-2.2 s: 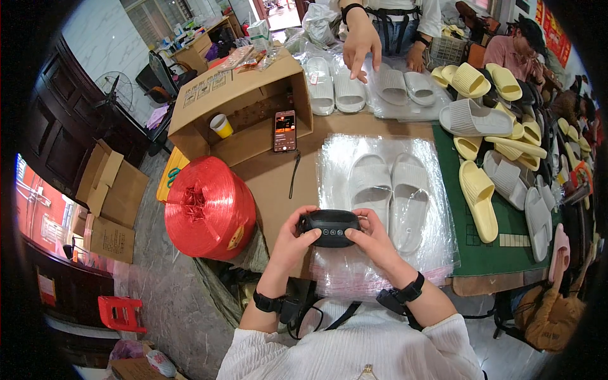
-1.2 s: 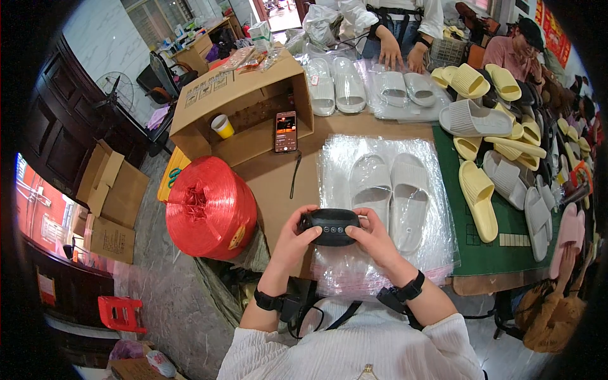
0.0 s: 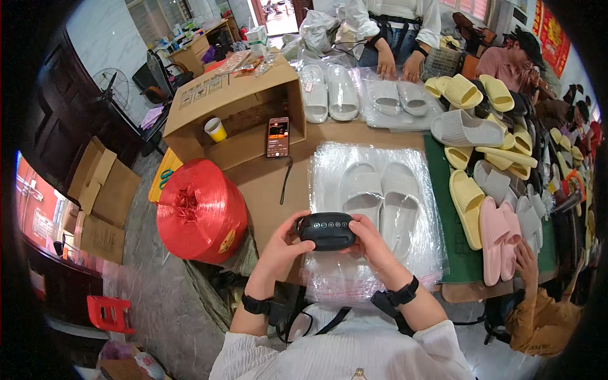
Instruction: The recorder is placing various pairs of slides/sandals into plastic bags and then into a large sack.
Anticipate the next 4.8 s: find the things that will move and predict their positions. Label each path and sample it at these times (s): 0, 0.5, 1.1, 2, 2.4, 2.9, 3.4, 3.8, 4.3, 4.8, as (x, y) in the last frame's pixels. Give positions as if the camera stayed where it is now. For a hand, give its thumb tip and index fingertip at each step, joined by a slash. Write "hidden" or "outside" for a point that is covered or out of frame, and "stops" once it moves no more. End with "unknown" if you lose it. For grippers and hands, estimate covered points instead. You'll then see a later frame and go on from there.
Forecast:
black portable speaker: (327, 231) (327, 234) (324, 236) (226, 136) (242, 120) (230, 123) (232, 118) (242, 124) (251, 113) (251, 113)
left hand: (315, 245)/(309, 213) (313, 241)/(310, 215) (316, 252)/(307, 216) (242, 135)/(214, 138) (246, 123)/(237, 118) (234, 121)/(223, 115) (229, 123)/(222, 110) (239, 128)/(235, 111) (287, 147)/(277, 142) (360, 239)/(334, 215)
right hand: (352, 220)/(345, 219) (351, 221)/(345, 228) (345, 224)/(344, 229) (406, 261)/(409, 256) (407, 258)/(409, 259) (394, 254)/(394, 253) (392, 254)/(392, 254) (396, 260)/(396, 260) (410, 252)/(416, 245) (399, 239)/(418, 222)

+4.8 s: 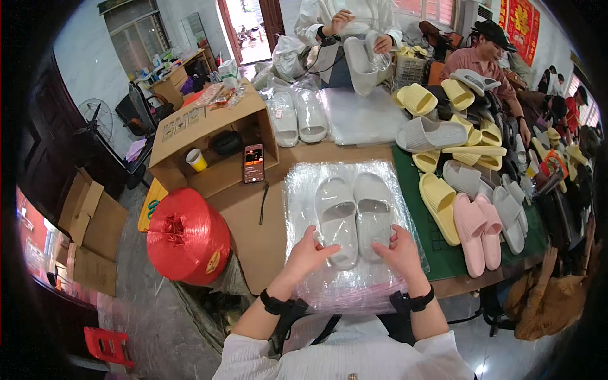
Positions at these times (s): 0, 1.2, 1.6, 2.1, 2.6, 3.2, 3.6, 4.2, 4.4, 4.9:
bagged pair of light grey slides: (354, 219) (274, 305) (208, 314) hidden hidden hidden hidden hidden hidden hidden
left hand: (337, 250)/(311, 230) (236, 340)/(243, 317) (193, 327)/(194, 320) (250, 296)/(248, 289) (237, 309)/(235, 305) (248, 186)/(239, 176) (252, 181)/(245, 167) (255, 196)/(253, 179) (254, 197)/(247, 178) (254, 197)/(242, 179)
right hand: (375, 246)/(394, 228) (356, 305)/(345, 292) (348, 282)/(348, 275) (358, 282)/(361, 279) (349, 288)/(351, 283) (356, 289)/(356, 284) (377, 278)/(379, 276) (374, 274)/(377, 273) stops

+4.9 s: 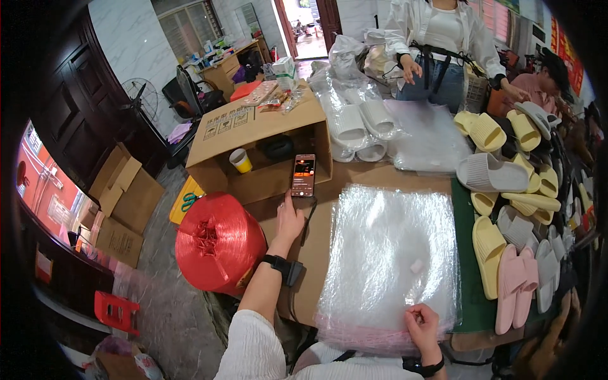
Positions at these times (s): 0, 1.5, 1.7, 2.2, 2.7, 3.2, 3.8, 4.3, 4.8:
left hand: (298, 210)/(288, 189) (314, 166)/(288, 151) (312, 166)/(286, 152) (312, 167)/(286, 152) (305, 167)/(283, 154) (311, 166)/(286, 152) (321, 182)/(294, 160) (367, 315)/(371, 284) (368, 312)/(373, 283)
right hand: (406, 314)/(409, 313) (416, 320)/(419, 320) (415, 319)/(418, 320) (415, 320)/(418, 320) (413, 320)/(416, 320) (413, 320)/(417, 319) (416, 316)/(419, 315) (440, 298)/(446, 294) (511, 293)/(520, 289)

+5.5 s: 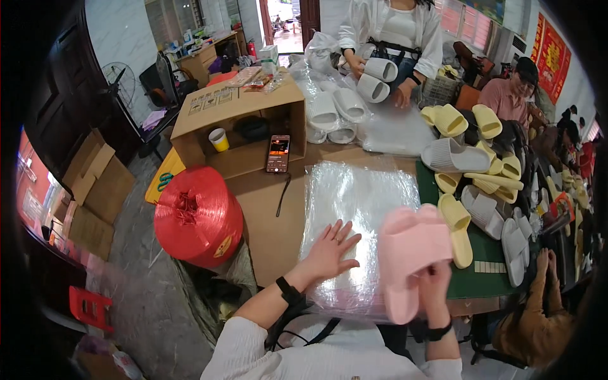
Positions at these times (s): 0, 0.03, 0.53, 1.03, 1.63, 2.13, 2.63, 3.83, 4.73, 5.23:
pair of pink slides: (414, 255) (403, 256) (437, 269) (451, 293) (405, 293) (380, 221) (371, 226) stops
clear plastic bag: (359, 233) (359, 233) (359, 237) (365, 237) (375, 235) (378, 238) (368, 239) (363, 238) (372, 235) (372, 235)
left hand: (356, 263)/(358, 234) (355, 263)/(357, 235) (357, 276)/(363, 245) (354, 273)/(364, 260) (372, 280)/(388, 264) (369, 295)/(389, 283) (300, 274)/(304, 252) (319, 286)/(324, 280) (321, 263)/(316, 254) (334, 278)/(328, 250)
right hand: (420, 267)/(421, 264) (412, 266)/(414, 263) (444, 276)/(444, 274) (455, 299)/(460, 288) (401, 298)/(405, 296) (383, 228)/(385, 226) (416, 296)/(415, 284) (427, 269)/(423, 276) (355, 286)/(358, 263) (377, 281)/(390, 259)

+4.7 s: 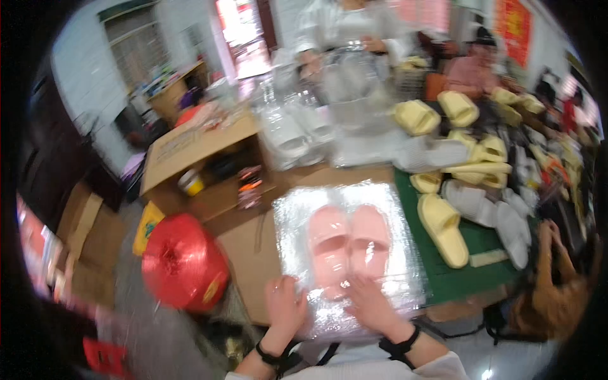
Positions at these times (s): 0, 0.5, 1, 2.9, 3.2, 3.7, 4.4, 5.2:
pair of pink slides: (349, 247) (349, 247) (344, 251) (206, 344) hidden hidden hidden hidden
clear plastic bag: (349, 256) (349, 256) (345, 261) (213, 349) hidden hidden hidden hidden
left hand: (304, 293)/(299, 285) (322, 304)/(311, 277) (323, 294)/(297, 272) (198, 351)/(201, 345) (216, 310)/(213, 307) (225, 331)/(225, 330) outside/(227, 366) outside
right hand: (344, 309)/(341, 286) (366, 299)/(376, 274) (371, 294)/(380, 272) (356, 308)/(354, 299) (353, 312)/(353, 303) (350, 304)/(351, 291) (355, 313)/(355, 293) (443, 227)/(446, 222)

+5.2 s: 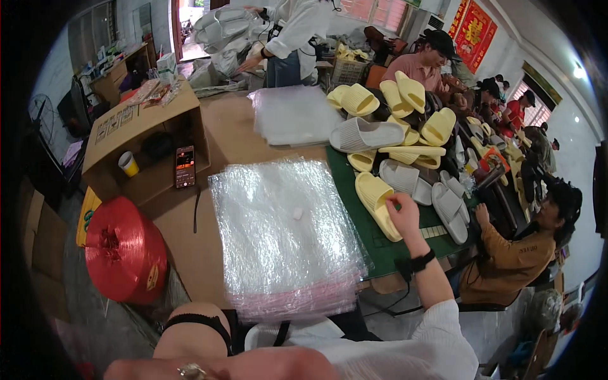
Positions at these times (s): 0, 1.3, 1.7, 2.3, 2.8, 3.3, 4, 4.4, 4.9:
pair of yellow slides: (379, 204) (308, 240) (302, 248) (299, 246) (300, 242) (381, 240) (351, 278) (330, 287) (300, 222)
right hand: (387, 204)/(390, 199) (330, 220)/(329, 212) (310, 249)/(313, 242) (306, 275)/(315, 260) (296, 245)/(312, 239) (383, 235)/(378, 227) (355, 282)/(353, 268) (342, 289)/(349, 285) (306, 228)/(309, 231)

